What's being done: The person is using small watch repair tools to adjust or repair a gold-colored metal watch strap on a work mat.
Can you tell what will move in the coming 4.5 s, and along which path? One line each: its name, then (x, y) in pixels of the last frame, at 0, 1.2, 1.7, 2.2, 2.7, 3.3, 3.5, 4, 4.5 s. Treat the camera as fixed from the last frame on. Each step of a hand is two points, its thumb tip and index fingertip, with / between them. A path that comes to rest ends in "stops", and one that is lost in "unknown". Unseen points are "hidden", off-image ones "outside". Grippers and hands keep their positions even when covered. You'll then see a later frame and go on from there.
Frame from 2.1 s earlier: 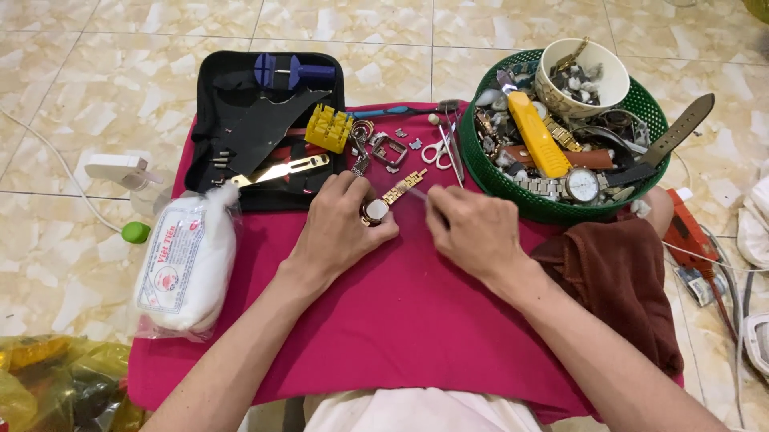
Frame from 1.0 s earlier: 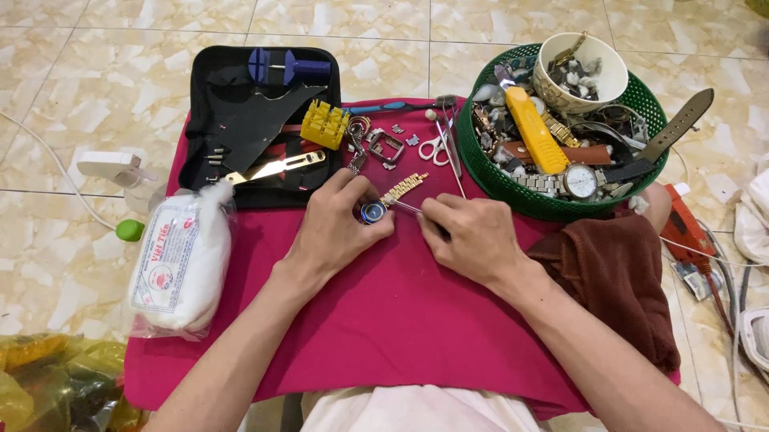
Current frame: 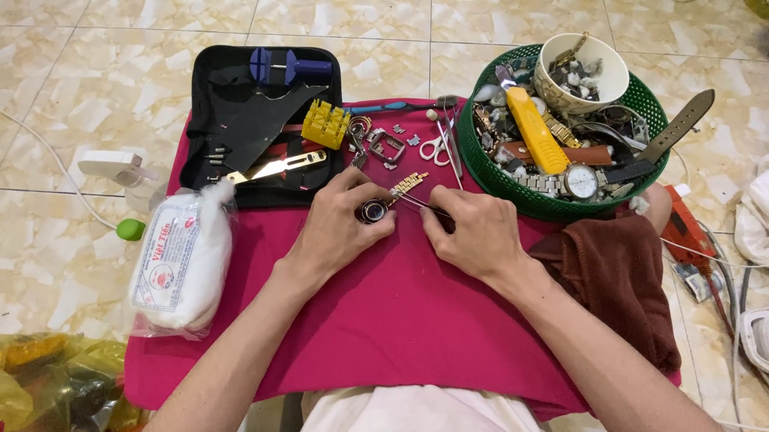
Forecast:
left hand: (394, 211)/(389, 199) (396, 209)/(373, 205) stops

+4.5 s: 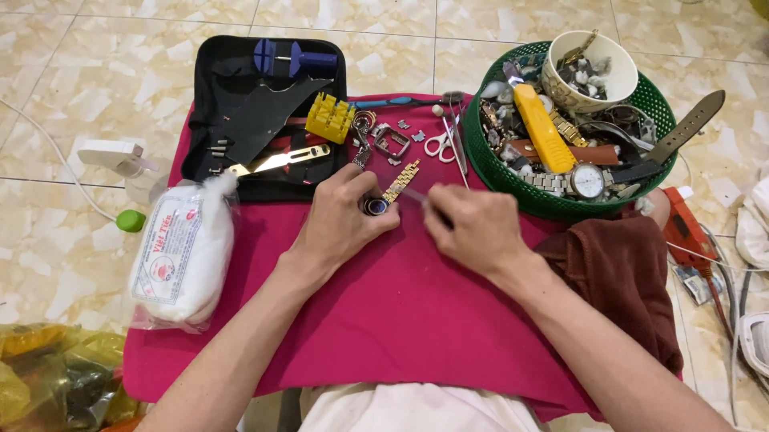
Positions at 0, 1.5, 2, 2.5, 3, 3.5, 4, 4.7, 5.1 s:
gold metal-strap watch with blue dial: (380, 204) (383, 205) (386, 205) (384, 203) (385, 202) (385, 202) (385, 201) (401, 221) (406, 217)
metal tweezers with cotton wad: (424, 200) (429, 195) (436, 189) (420, 202) (440, 183) (424, 200) (438, 183) (445, 177) (440, 177)
left hand: (397, 204)/(378, 199) (401, 206)/(379, 197) (401, 206)/(383, 198) (403, 203)/(385, 191) (404, 202)/(381, 194) (405, 201)/(383, 193) (406, 200)/(384, 193) (386, 239)/(409, 210) (414, 233)/(398, 205)
right hand: (427, 206)/(438, 213) (434, 201)/(446, 208) (440, 194)/(449, 199) (427, 209)/(438, 217) (443, 188)/(454, 196) (429, 207)/(440, 210) (439, 189)/(451, 197) (451, 180)/(459, 190) (446, 181)/(454, 192)

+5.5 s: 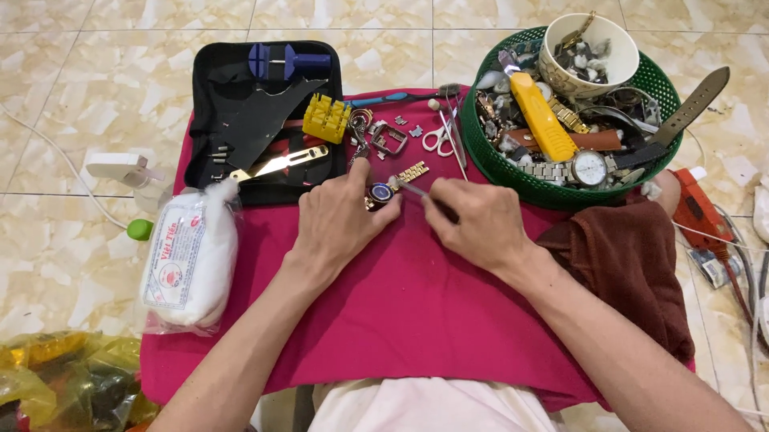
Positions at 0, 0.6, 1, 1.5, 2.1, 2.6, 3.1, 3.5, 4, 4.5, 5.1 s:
metal tweezers with cotton wad: (422, 194) (444, 178) (437, 183) (432, 195) (432, 195) (432, 193) (443, 183) (438, 183) (435, 185) (433, 192) (434, 192)
left hand: (401, 195)/(363, 186) (404, 201)/(375, 192) (407, 203)/(374, 193) (405, 197)/(398, 178) (405, 200)/(400, 184) (404, 200)/(398, 185) (408, 193)/(389, 189) (409, 197)/(392, 186) (408, 195)/(393, 187) (408, 195)/(403, 175) (407, 201)/(404, 178)
right hand: (426, 198)/(439, 206) (448, 180)/(461, 191) (441, 189)/(455, 199) (437, 198)/(447, 204) (436, 198)/(447, 200) (437, 196)/(448, 199) (449, 188)/(460, 195) (443, 190)/(457, 196) (442, 191)/(453, 199) (437, 197)/(452, 203) (435, 195)/(449, 200)

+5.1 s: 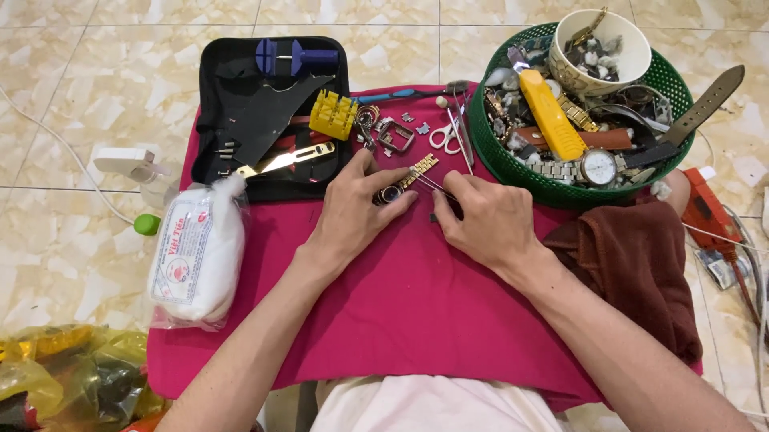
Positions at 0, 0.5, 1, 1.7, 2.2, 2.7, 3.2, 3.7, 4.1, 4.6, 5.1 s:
left hand: (411, 196)/(407, 172) (412, 195)/(407, 172) (413, 187)/(396, 181) (413, 190)/(406, 178) (412, 192)/(406, 176) (411, 192)/(405, 176) (412, 186)/(394, 181) (413, 188)/(396, 181) (412, 187)/(394, 182) (407, 186)/(389, 183) (407, 185)/(388, 187)

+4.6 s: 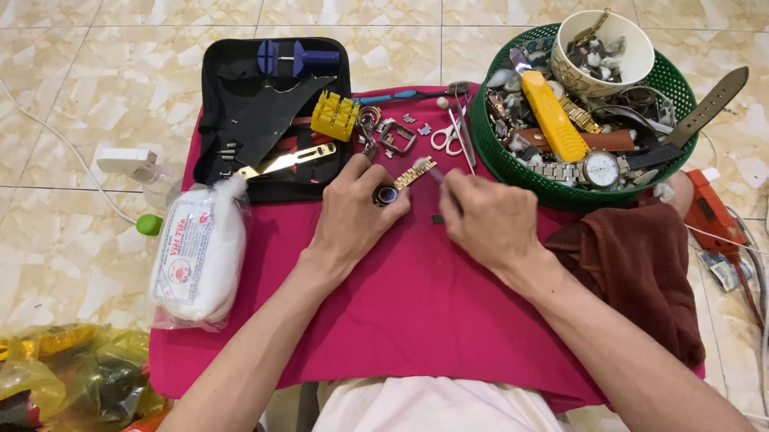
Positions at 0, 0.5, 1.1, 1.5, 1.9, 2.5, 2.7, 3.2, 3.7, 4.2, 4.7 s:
gold metal-strap watch with blue dial: (390, 192) (389, 193) (393, 195) (407, 176) (399, 183) (389, 192) stops
metal tweezers with cotton wad: (440, 178) (440, 179) (441, 180) (437, 181) (432, 184) (436, 180) (442, 178) (421, 194) (446, 170) (423, 194) (441, 178)
left hand: (408, 188)/(390, 185) (408, 186)/(389, 188) (410, 205)/(393, 187) (396, 170)/(399, 171) (390, 176)/(388, 171) (401, 197)/(390, 184) (402, 196)/(390, 186) (409, 196)/(389, 185) stops
right hand: (447, 190)/(455, 199) (449, 190)/(459, 198) (449, 189)/(459, 198) (447, 186)/(457, 202) (441, 189)/(453, 207) (445, 189)/(457, 201) (448, 188)/(459, 197) (432, 202)/(439, 210) (453, 179)/(462, 189) (434, 203)/(441, 210) (448, 187)/(461, 195)

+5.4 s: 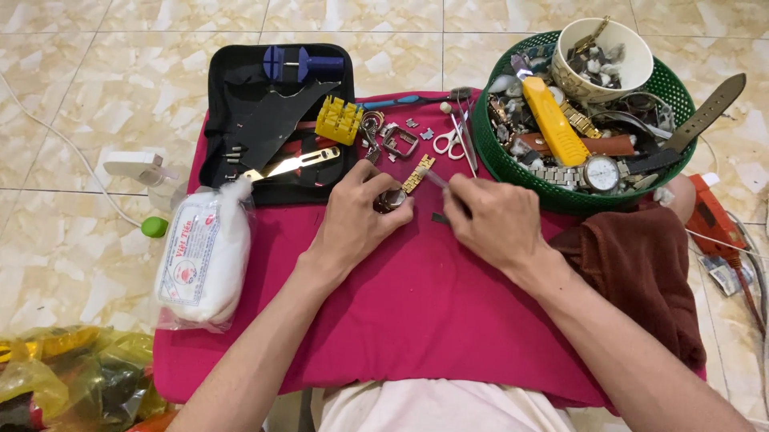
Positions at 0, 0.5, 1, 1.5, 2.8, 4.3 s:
metal tweezers with cotton wad: (442, 184) (438, 185) (432, 198) (450, 175) (429, 199) (432, 201)
left hand: (413, 198)/(399, 189) (413, 201)/(399, 189) (414, 200)/(399, 190) (412, 201)/(398, 189) (410, 203)/(391, 179) (402, 202)/(388, 165)
right hand: (449, 194)/(461, 202) (444, 195)/(457, 203) (441, 205)/(452, 214) (460, 181)/(467, 191) (436, 204)/(448, 213) (437, 206)/(450, 213)

